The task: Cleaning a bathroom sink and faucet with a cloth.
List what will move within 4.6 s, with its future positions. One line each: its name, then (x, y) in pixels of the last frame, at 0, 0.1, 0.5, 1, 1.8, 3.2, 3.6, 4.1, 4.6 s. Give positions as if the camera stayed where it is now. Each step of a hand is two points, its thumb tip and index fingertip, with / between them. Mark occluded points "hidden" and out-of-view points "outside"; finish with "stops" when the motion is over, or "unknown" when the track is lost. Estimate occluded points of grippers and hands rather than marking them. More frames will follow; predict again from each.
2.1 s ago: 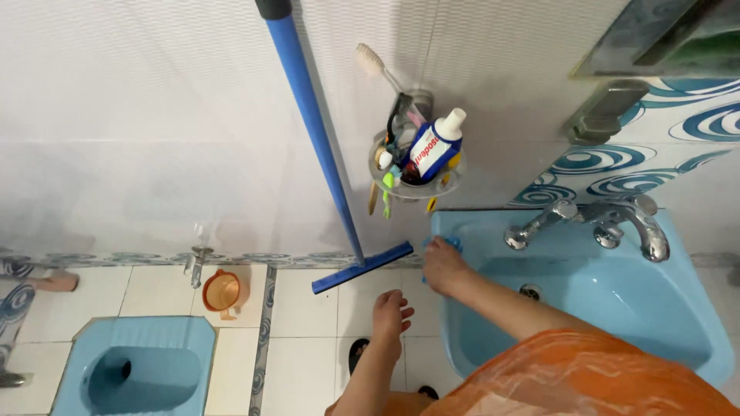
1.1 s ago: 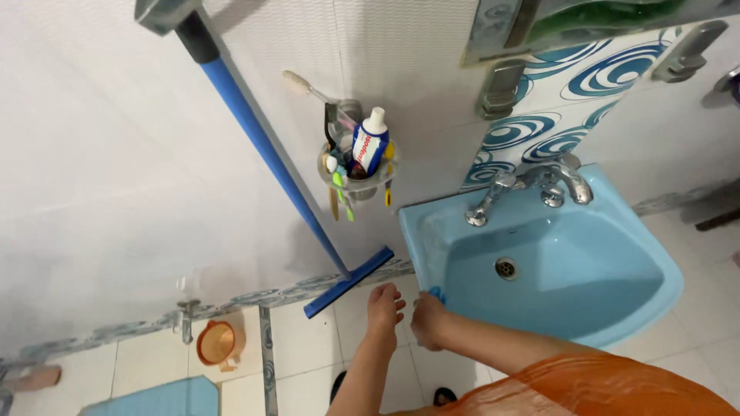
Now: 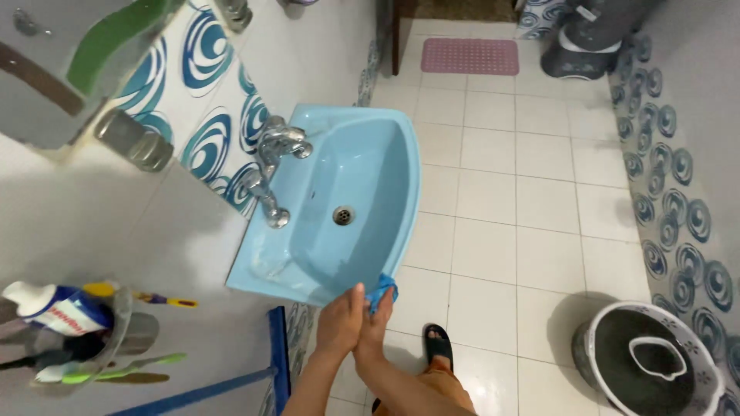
blue cleaning cloth: (383, 290) (396, 269) (396, 271) (401, 246) (403, 146) (322, 98) (305, 82) (294, 92) (296, 90)
left hand: (358, 288)/(361, 299) (361, 287)/(365, 296) (365, 266)/(362, 269) (360, 244)/(365, 254) (368, 179)/(377, 201) (324, 137)/(338, 142) (336, 123)/(345, 129) (339, 132)/(346, 135) (337, 146)/(342, 148)
right hand: (371, 298)/(387, 283) (382, 279)/(404, 262) (382, 277)/(407, 260) (386, 260)/(410, 237) (397, 159)/(410, 138) (322, 105)/(316, 100) (308, 81)/(296, 80) (320, 103)/(295, 101) (306, 91)/(295, 97)

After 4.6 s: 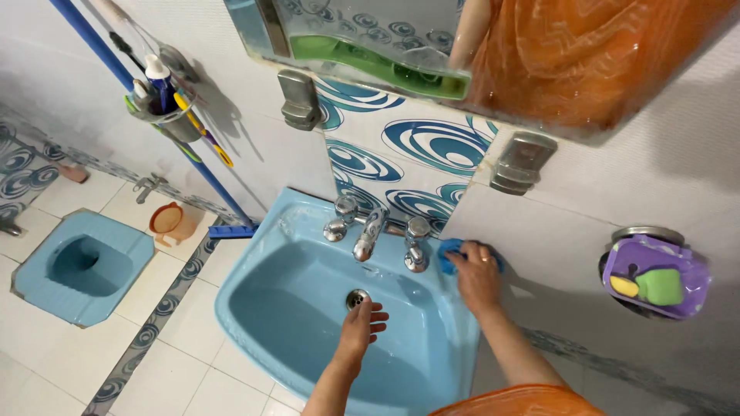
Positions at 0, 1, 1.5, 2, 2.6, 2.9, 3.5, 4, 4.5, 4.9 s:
blue cleaning cloth: (456, 254) (450, 258) (469, 271) (413, 287) (378, 250) (376, 249) (387, 248) (369, 248) (384, 242) (356, 245)
left hand: (365, 298)/(380, 306) (378, 293)/(387, 298) (379, 294)/(388, 299) (376, 300)/(383, 302) (345, 285)/(355, 293) (300, 274)/(312, 279) (285, 277)/(298, 284) (343, 345)/(355, 381) (378, 248)/(398, 253) (306, 298)/(316, 299)
right hand: (456, 266)/(443, 252) (452, 278)/(446, 257) (463, 293)/(455, 266) (429, 303)/(414, 278) (381, 265)/(386, 238) (365, 271)/(377, 239) (372, 258)/(391, 232) (369, 269)/(371, 235) (395, 260)/(388, 230) (356, 264)/(360, 221)

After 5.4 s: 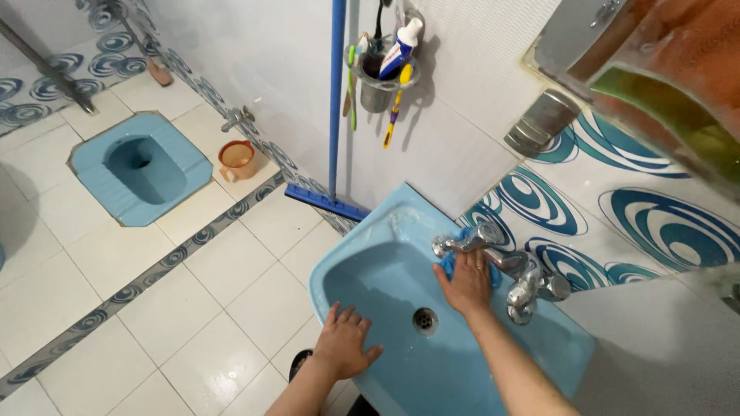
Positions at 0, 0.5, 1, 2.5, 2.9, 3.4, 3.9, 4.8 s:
blue cleaning cloth: (458, 257) (463, 254) hidden (556, 321) (535, 325) (553, 319) (581, 335) (583, 330)
left hand: (380, 347)/(365, 321) (426, 298)/(415, 283) (559, 289)/(523, 277) (528, 297)/(510, 283) (527, 296)/(509, 282) (526, 297)/(509, 283) (526, 296)/(508, 280) (520, 311)/(502, 297)
right hand: (436, 269)/(465, 248) (451, 264)/(469, 248) (482, 300)/(496, 279) (532, 321)/(542, 310) (533, 317)/(538, 306) (542, 330)/(544, 312) (559, 345)/(568, 328) (573, 340)/(581, 328)

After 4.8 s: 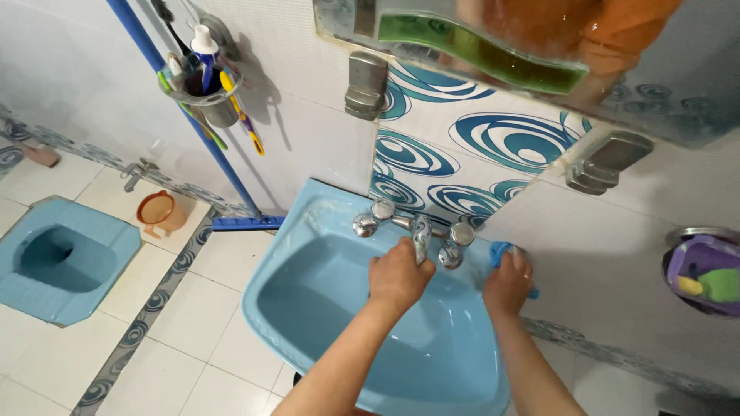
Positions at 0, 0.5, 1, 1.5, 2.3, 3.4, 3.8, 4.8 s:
blue cleaning cloth: (504, 255) (487, 252) (489, 265) (516, 261) (488, 364) (419, 368) (438, 376) (449, 346)
left hand: (425, 263)/(408, 255) (425, 263)/(411, 257) (425, 265)/(410, 259) (425, 262)/(409, 255) (368, 279)/(369, 290) (324, 327)/(316, 337) (302, 321)/(301, 333) (338, 299)/(332, 313)
right hand: (499, 268)/(502, 254) (482, 266)/(483, 248) (462, 264)/(460, 251) (502, 270)/(516, 265) (494, 380)/(493, 362) (416, 381)/(415, 365) (425, 391)/(424, 389) (458, 363)/(445, 341)

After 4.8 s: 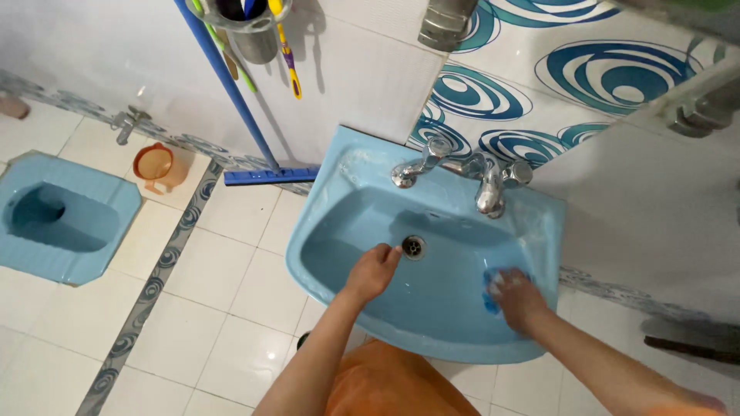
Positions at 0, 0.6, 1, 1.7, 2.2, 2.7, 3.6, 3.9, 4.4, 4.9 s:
blue cleaning cloth: (496, 289) (494, 258) (396, 191) (386, 201) (377, 189) (454, 297) (467, 271) (407, 283) (409, 302) (372, 299)
left hand: (397, 249)/(388, 263) (398, 247)/(391, 258) (382, 249)/(377, 261) (378, 250)/(377, 258) (372, 247)/(371, 255) (375, 244)/(375, 253) (384, 254)/(382, 265) (393, 247)/(390, 260) (397, 235)/(392, 246) (373, 241)/(368, 252)
right hand: (508, 305)/(490, 285) (505, 265)/(491, 252) (415, 213)/(391, 199) (408, 214)/(384, 204) (397, 204)/(376, 196) (452, 314)/(449, 295) (452, 295)/(459, 258) (395, 305)/(405, 272) (409, 320)/(411, 314) (377, 302)/(375, 301)

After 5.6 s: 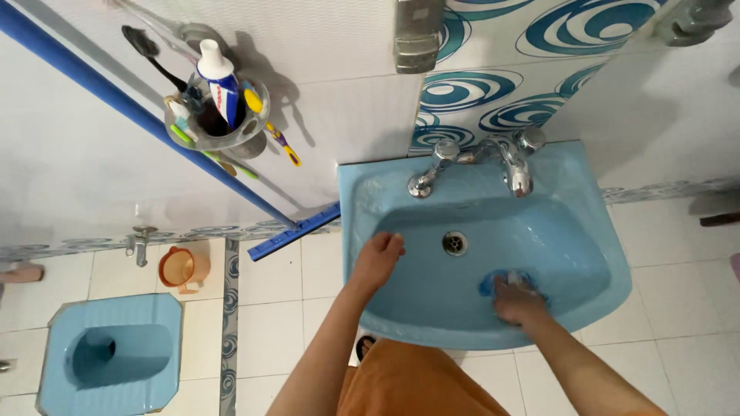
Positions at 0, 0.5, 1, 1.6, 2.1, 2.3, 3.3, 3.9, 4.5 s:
blue cleaning cloth: (499, 284) (479, 279) (418, 287) (364, 282) (369, 166) (357, 184) (382, 265) (431, 273) (434, 274)
left hand: (398, 236)/(397, 247) (403, 226)/(401, 239) (376, 207)/(377, 221) (360, 195)/(365, 204) (322, 165)/(327, 167) (325, 170)/(330, 171) (351, 180)/(358, 181) (383, 185)/(388, 190) (393, 196)/(398, 203)
right hand: (496, 298)/(500, 273) (468, 298)/(473, 270) (411, 312)/(408, 294) (361, 261)/(370, 259) (352, 182)/(373, 152) (328, 205)/(337, 178) (372, 271)/(383, 251) (408, 294)/(400, 264) (435, 285)/(441, 274)

